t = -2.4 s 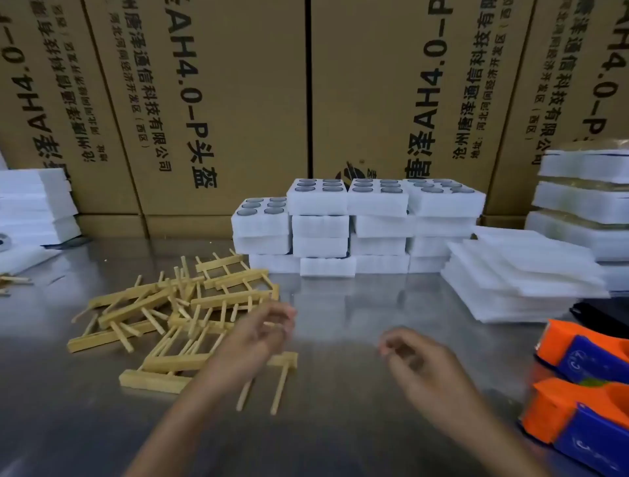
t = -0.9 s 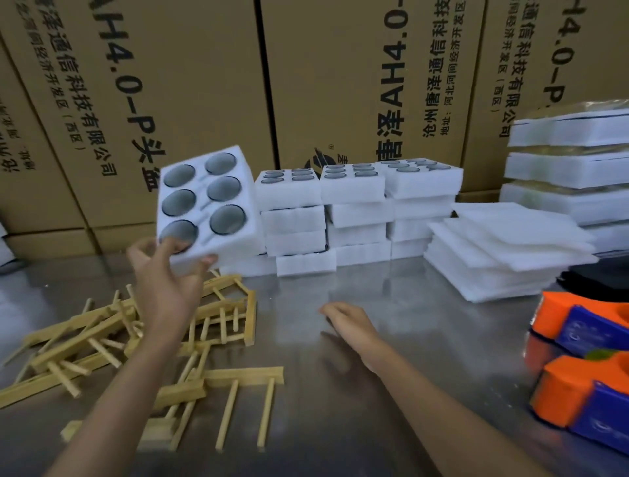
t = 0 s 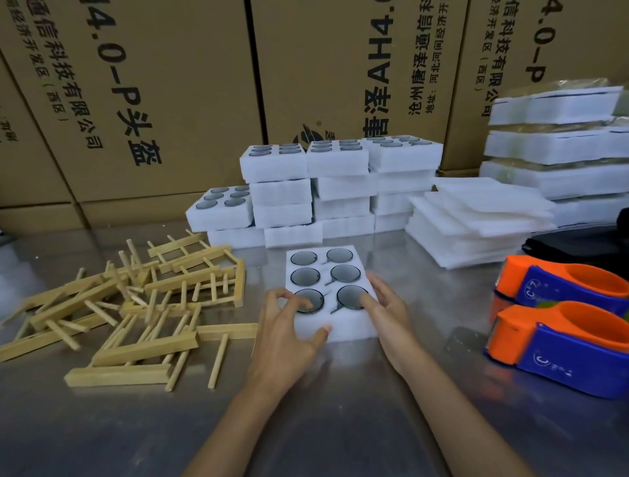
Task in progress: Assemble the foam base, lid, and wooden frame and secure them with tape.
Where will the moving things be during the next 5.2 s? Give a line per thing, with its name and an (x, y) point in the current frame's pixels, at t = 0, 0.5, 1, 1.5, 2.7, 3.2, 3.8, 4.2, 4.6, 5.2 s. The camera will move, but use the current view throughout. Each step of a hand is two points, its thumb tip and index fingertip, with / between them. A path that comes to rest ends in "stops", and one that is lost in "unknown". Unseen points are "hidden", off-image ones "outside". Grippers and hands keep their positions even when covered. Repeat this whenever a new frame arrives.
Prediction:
white foam base with six cups: (329, 293) (335, 287) (335, 287) (335, 287) (340, 322) stops
white foam lid sheet: (496, 198) (496, 198) (498, 187) (350, 238) (330, 270) stops
three-peg wooden frame: (192, 282) (192, 282) (192, 282) (192, 282) (192, 282) (192, 282) (167, 231) (332, 230) (339, 262) (340, 262)
left hand: (327, 326)/(313, 308) (368, 293)/(360, 261) (419, 253)/(416, 236) (321, 246)/(320, 240) (310, 280)/(293, 261) (227, 294)/(211, 287) (192, 261)/(189, 251) (311, 273)/(316, 267) (313, 281)/(321, 276) (320, 262)/(330, 254)
right hand: (355, 296)/(354, 275) (394, 248)/(398, 232) (480, 201)/(476, 188) (312, 282)/(309, 255) (365, 279)/(354, 266) (359, 285)/(349, 269) (359, 283)/(352, 268) (359, 283)/(354, 268) (357, 281)/(352, 267) (396, 281)/(393, 268)

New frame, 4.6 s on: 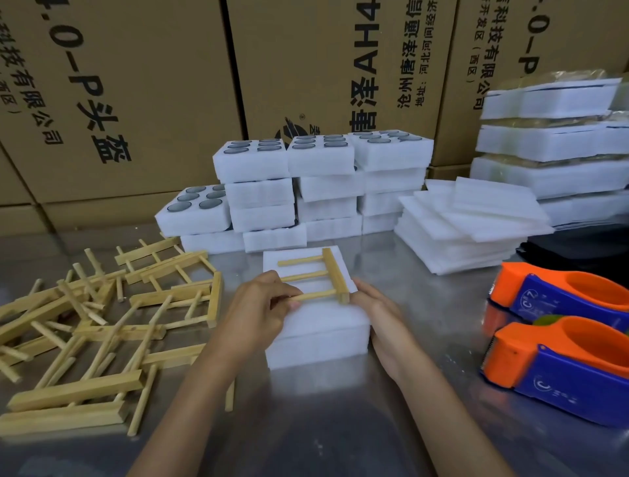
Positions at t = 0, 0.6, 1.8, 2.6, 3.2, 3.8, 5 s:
orange and blue tape dispenser: (558, 366) (558, 366) (429, 298) (469, 268) (440, 269) (434, 278) (440, 275)
left hand: (292, 297)/(300, 291) (297, 278)/(309, 268) (364, 290)/(371, 296) (171, 238)/(178, 241) (209, 276)/(201, 279) (248, 293)/(249, 290) (364, 251)/(359, 270)
right hand: (341, 296)/(335, 280) (383, 296)/(380, 280) (426, 242)/(447, 279) (430, 213)/(436, 227) (397, 230)/(420, 242) (392, 241)/(415, 252) (400, 235)/(420, 249)

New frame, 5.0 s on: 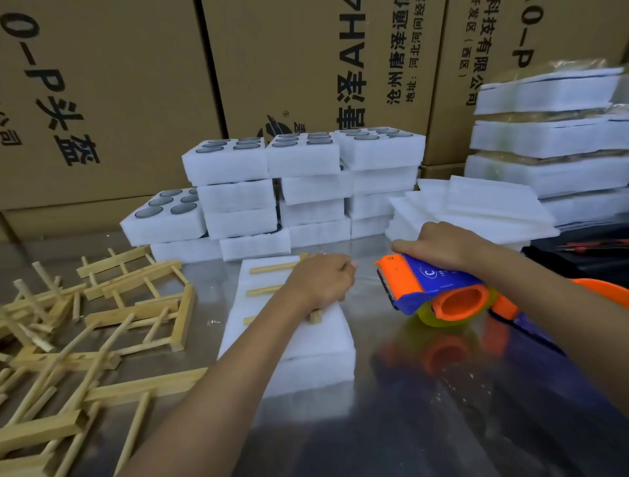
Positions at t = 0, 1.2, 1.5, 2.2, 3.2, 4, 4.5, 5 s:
white foam base with six cups: (313, 371) (313, 371) (313, 371) (313, 371) (313, 371) (270, 357) (267, 362) (267, 365)
white foam lid sheet: (285, 310) (285, 310) (285, 310) (285, 310) (285, 310) (274, 285) (267, 291) (260, 294)
three-peg wooden frame: (280, 280) (280, 280) (280, 280) (280, 280) (280, 280) (287, 266) (275, 268) (267, 273)
orange and blue tape dispenser: (435, 285) (440, 297) (422, 302) (434, 296) (462, 318) (454, 315) stops
three-peg wooden frame: (39, 431) (39, 431) (39, 431) (39, 431) (39, 431) (39, 431) (39, 431) outside
left hand: (350, 259)/(345, 281) (362, 268)/(342, 289) (352, 277)/(344, 293) (353, 267)/(345, 282) (345, 300)/(351, 263) (248, 254)/(240, 231) (240, 267)/(238, 256) (155, 388)/(143, 357)
right hand: (390, 241)/(413, 256) (403, 247)/(421, 258) (398, 256)/(409, 264) (413, 248)/(424, 260) (414, 293)/(413, 264) (317, 278)/(308, 265) (306, 283)/(292, 286) (305, 280)/(281, 280)

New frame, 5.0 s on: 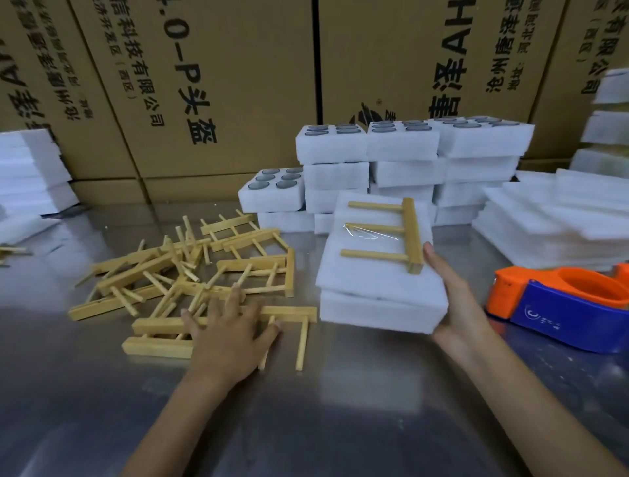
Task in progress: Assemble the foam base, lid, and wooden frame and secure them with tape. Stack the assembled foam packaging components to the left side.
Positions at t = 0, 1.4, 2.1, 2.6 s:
white foam base with six cups: (378, 311) (146, 378) (170, 365) (170, 365)
white foam lid sheet: (381, 251) (30, 354) hidden hidden
three-peg wooden frame: (393, 233) (51, 316) hidden hidden
three-peg wooden frame: (280, 320) (254, 268) stops
left hand: (280, 318)/(265, 296) (233, 270)/(226, 281) (272, 205)/(270, 182) (276, 196)/(273, 180)
right hand: (420, 245)/(392, 245) (156, 290)/(155, 295) (349, 261)/(348, 262) (353, 257)/(351, 263)

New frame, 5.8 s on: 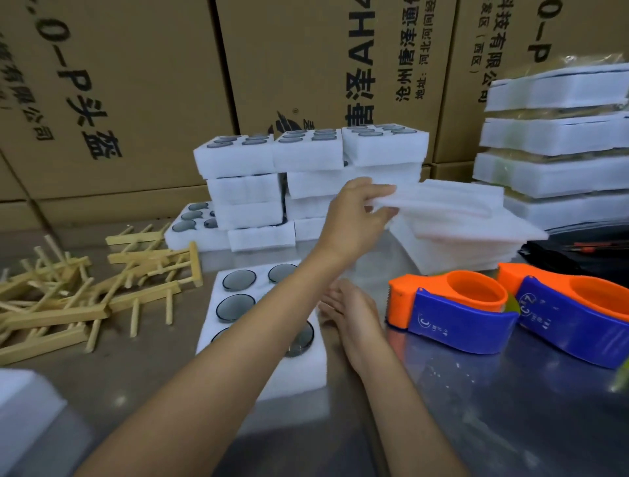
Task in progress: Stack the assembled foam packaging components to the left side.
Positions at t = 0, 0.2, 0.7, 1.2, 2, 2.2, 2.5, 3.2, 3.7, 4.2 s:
white foam base with six cups: (263, 329) (263, 329) (263, 329) (263, 329) (263, 329) (263, 329) (263, 329) (263, 329) (250, 383) (252, 395)
white foam lid sheet: (432, 202) (310, 222) (237, 313) (236, 320) (237, 324) (237, 324) (237, 324) (237, 324) (251, 321) (251, 322)
three-peg wooden frame: (143, 259) (143, 259) (143, 259) (143, 259) (145, 249) (180, 217) (269, 287) (248, 296) (250, 296) (211, 307)
left hand: (394, 209)/(392, 187) (292, 241)/(294, 216) (212, 304)/(210, 285) (220, 306)/(235, 295) (93, 254)/(112, 254) (124, 225)/(142, 216) (223, 280)/(237, 274) (236, 320)/(234, 286) (226, 289)/(210, 272) (213, 270)/(202, 247)
right hand: (329, 289)/(322, 291) (340, 286)/(323, 287) (302, 308)/(303, 283) (291, 304)/(304, 298) (301, 311)/(283, 281) (300, 311)/(279, 282) (302, 306)/(294, 279) (295, 297)/(288, 281) (296, 290)/(293, 282) (463, 281)/(469, 313)

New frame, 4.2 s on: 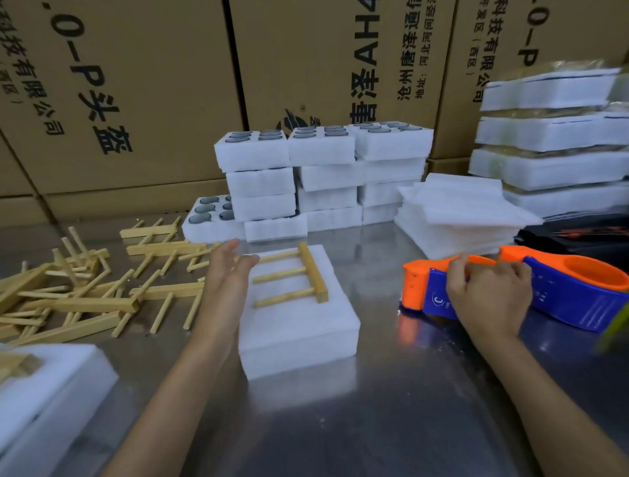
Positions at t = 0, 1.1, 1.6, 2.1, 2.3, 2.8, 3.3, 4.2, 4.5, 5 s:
orange and blue tape dispenser: (447, 287) (405, 278) (398, 278) (433, 274) (424, 284) (432, 288) stops
orange and blue tape dispenser: (568, 285) (568, 285) (568, 285) (568, 285) (568, 285) (556, 281) (451, 257) (324, 271) (320, 245) (328, 246)
left hand: (254, 252)/(241, 233) (359, 245)/(372, 232) (358, 251)/(359, 235) (328, 264)/(361, 247) (334, 266)/(363, 248) (314, 254)/(339, 238) (354, 232)/(369, 217) (278, 238)/(293, 236) (269, 215)/(282, 210) (277, 218)/(289, 214)
right hand: (474, 260)/(477, 288) (451, 237)/(433, 266) (441, 239)/(430, 276) (463, 236)/(457, 274) (427, 255)/(432, 275) (547, 252)/(577, 296) (484, 199)/(491, 252) (367, 214)/(389, 263) (353, 200)/(365, 246) (354, 211)/(365, 249)

